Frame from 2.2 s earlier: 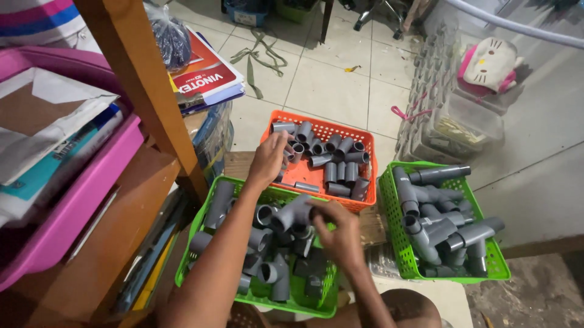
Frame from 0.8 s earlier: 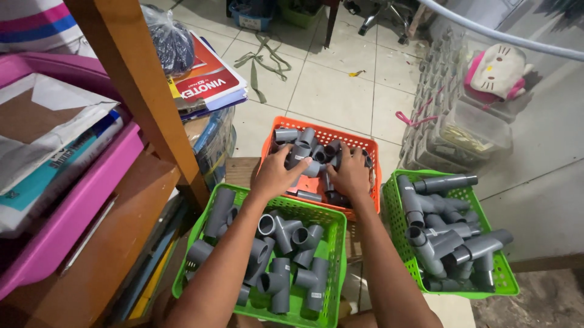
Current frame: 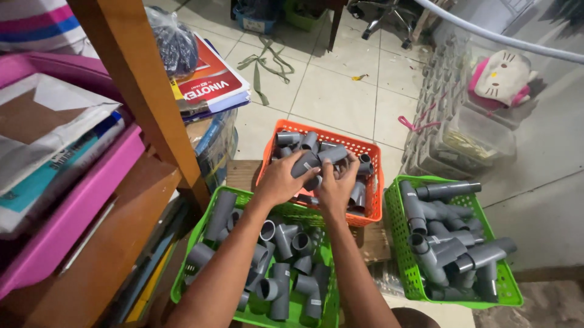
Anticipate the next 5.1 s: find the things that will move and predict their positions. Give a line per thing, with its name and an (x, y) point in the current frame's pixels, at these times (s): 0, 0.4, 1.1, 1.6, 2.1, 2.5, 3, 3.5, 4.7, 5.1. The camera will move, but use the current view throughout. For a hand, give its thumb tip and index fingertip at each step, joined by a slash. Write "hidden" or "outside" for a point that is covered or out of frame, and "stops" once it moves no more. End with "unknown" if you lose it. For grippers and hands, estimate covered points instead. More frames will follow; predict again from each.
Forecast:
gray PVC tee fitting: (306, 167) (307, 167) (305, 157) (294, 152) (288, 153) (280, 152) (281, 152) (283, 152) (288, 156) (304, 154)
short gray PVC pipe piece: (334, 155) (333, 157) (312, 139) (293, 134) (286, 132) (272, 130) (272, 131) (278, 132) (271, 142) (282, 151)
short gray PVC pipe piece: hidden hidden hidden hidden hidden hidden hidden (311, 169) (309, 141) (309, 138)
left hand: (314, 171)/(310, 152) (318, 176)/(310, 151) (314, 166)/(317, 137) (293, 153)/(287, 124) (287, 143)/(280, 118) (275, 140)/(261, 121) (276, 141)/(262, 123) (287, 147)/(269, 125) (294, 155)/(269, 136) (297, 155)/(277, 138)
right hand: (327, 161)/(346, 149) (329, 162)/(348, 151) (331, 159)/(333, 147) (298, 184)/(306, 170) (293, 188)/(294, 186) (289, 181)/(297, 191) (292, 167)/(291, 181) (311, 174)/(317, 164) (297, 172)/(313, 150) (318, 166)/(333, 145)

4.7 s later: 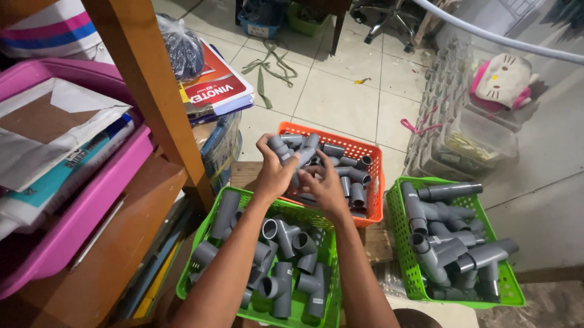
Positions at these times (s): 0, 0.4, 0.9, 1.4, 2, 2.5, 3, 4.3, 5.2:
gray PVC tee fitting: (291, 156) (306, 154) (306, 157) (289, 146) (292, 147) (293, 146) (303, 156) (321, 162) (464, 216)
short gray PVC pipe piece: (275, 142) (285, 152) (288, 161) (271, 128) (273, 131) (272, 132) (292, 137) (320, 140) hidden
short gray PVC pipe piece: (311, 142) (312, 139) (297, 140) hidden hidden hidden hidden (303, 174) hidden
short gray PVC pipe piece: hidden hidden hidden hidden hidden hidden (337, 151) (344, 159) (488, 211)
left hand: (297, 155)/(272, 137) (300, 156)/(280, 139) (307, 163)/(291, 136) (281, 142)/(258, 127) (289, 143)/(266, 128) (282, 143)/(262, 131) (295, 152)/(284, 132) (283, 140)/(295, 130) (290, 148)/(295, 147)
right hand: (299, 172)/(316, 151) (321, 166)/(335, 146) (330, 164)/(337, 149) (289, 187)/(295, 164) (283, 184)/(287, 172) (287, 171)/(299, 159) (349, 149)/(340, 149) (333, 156)/(329, 159) (460, 230)/(473, 218)

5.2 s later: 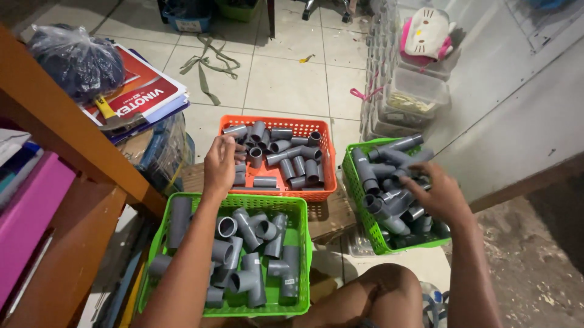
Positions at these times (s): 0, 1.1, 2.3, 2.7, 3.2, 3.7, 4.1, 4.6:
gray PVC tee fitting: (269, 231) (269, 231) (269, 231) (269, 231) (262, 221) (267, 195) (233, 139) (239, 144)
left hand: (228, 139)/(235, 137) (237, 169)/(239, 161) (230, 165)/(234, 160) (246, 160)/(248, 158) (241, 164)/(243, 166) (240, 145)/(248, 151) (238, 138)/(231, 140) (244, 146)/(231, 139)

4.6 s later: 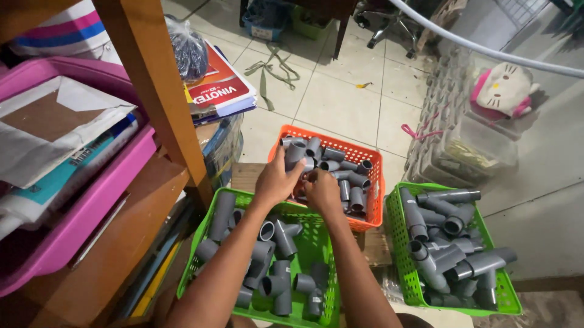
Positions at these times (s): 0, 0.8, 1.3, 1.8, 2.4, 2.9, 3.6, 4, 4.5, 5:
gray PVC tee fitting: (296, 157) (304, 160) (308, 171) (305, 157) (288, 157) (292, 159) (292, 161) (293, 162) (292, 159) (294, 170)
short gray PVC pipe piece: hidden (330, 163) (329, 164) (313, 143) (280, 141) (286, 141) (288, 142) (291, 143) (287, 143) (277, 148)
short gray PVC pipe piece: (309, 198) (309, 198) (309, 198) (309, 198) (299, 193) (316, 171) (314, 176) (314, 177) (314, 170) (312, 156)
left hand: (304, 161)/(291, 151) (309, 171)/(301, 152) (311, 185)/(310, 160) (307, 171)/(296, 140) (290, 157)/(273, 132) (293, 157)/(279, 133) (294, 158)/(288, 130) (294, 160)/(291, 135) (295, 157)/(286, 133) (289, 156)/(273, 143)
right hand: (304, 182)/(310, 179) (336, 165)/(336, 164) (337, 167)/(334, 166) (329, 173)/(330, 163) (299, 197)/(302, 185) (331, 164)/(323, 166) (325, 168)/(318, 174) (326, 167)/(319, 175) (308, 166)/(315, 162) (287, 192)/(319, 153)

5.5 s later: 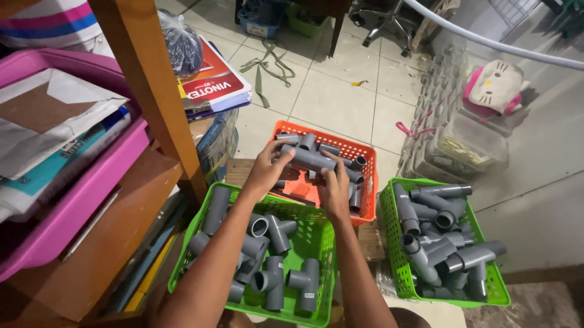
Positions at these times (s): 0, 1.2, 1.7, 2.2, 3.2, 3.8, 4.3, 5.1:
gray PVC tee fitting: (308, 159) (300, 150) (304, 157) (303, 156) (305, 163) (302, 154) (311, 161) (494, 245)
short gray PVC pipe piece: (308, 142) (287, 131) (296, 136) (294, 136) (306, 141) hidden hidden hidden
short gray PVC pipe piece: hidden hidden hidden (333, 159) (327, 170) hidden hidden hidden
left hand: (293, 151)/(289, 140) (292, 156)/(284, 138) (300, 158)/(293, 143) (297, 157)/(290, 145) (304, 165)/(295, 151) (298, 158)/(292, 146) (270, 137)/(294, 145) (288, 148)/(300, 154)
right hand: (324, 171)/(322, 150) (299, 185)/(307, 168) (297, 191)/(304, 176) (348, 161)/(346, 160) (331, 164)/(328, 162) (294, 176)/(311, 149) (290, 182)/(325, 146) (460, 263)/(512, 231)

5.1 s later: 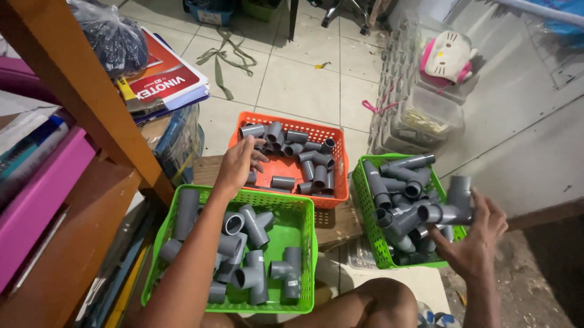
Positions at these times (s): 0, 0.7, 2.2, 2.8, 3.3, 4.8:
gray PVC tee fitting: (455, 206) (435, 232) (435, 242) stops
gray PVC tee fitting: (233, 223) (233, 223) (235, 221) (286, 154) (267, 143) (274, 162)
short gray PVC pipe piece: hidden hidden hidden hidden (309, 148) (294, 158)
left hand: (251, 137)/(266, 142) (254, 139)/(265, 143) (258, 143)/(264, 152) (263, 141)/(272, 149) (267, 154)/(260, 146) (271, 175)/(276, 152)
right hand: (428, 227)/(470, 191) (418, 251)/(453, 210) (233, 231)/(230, 209) (304, 160)/(303, 159) (306, 166)/(302, 151) (290, 148)/(291, 146)

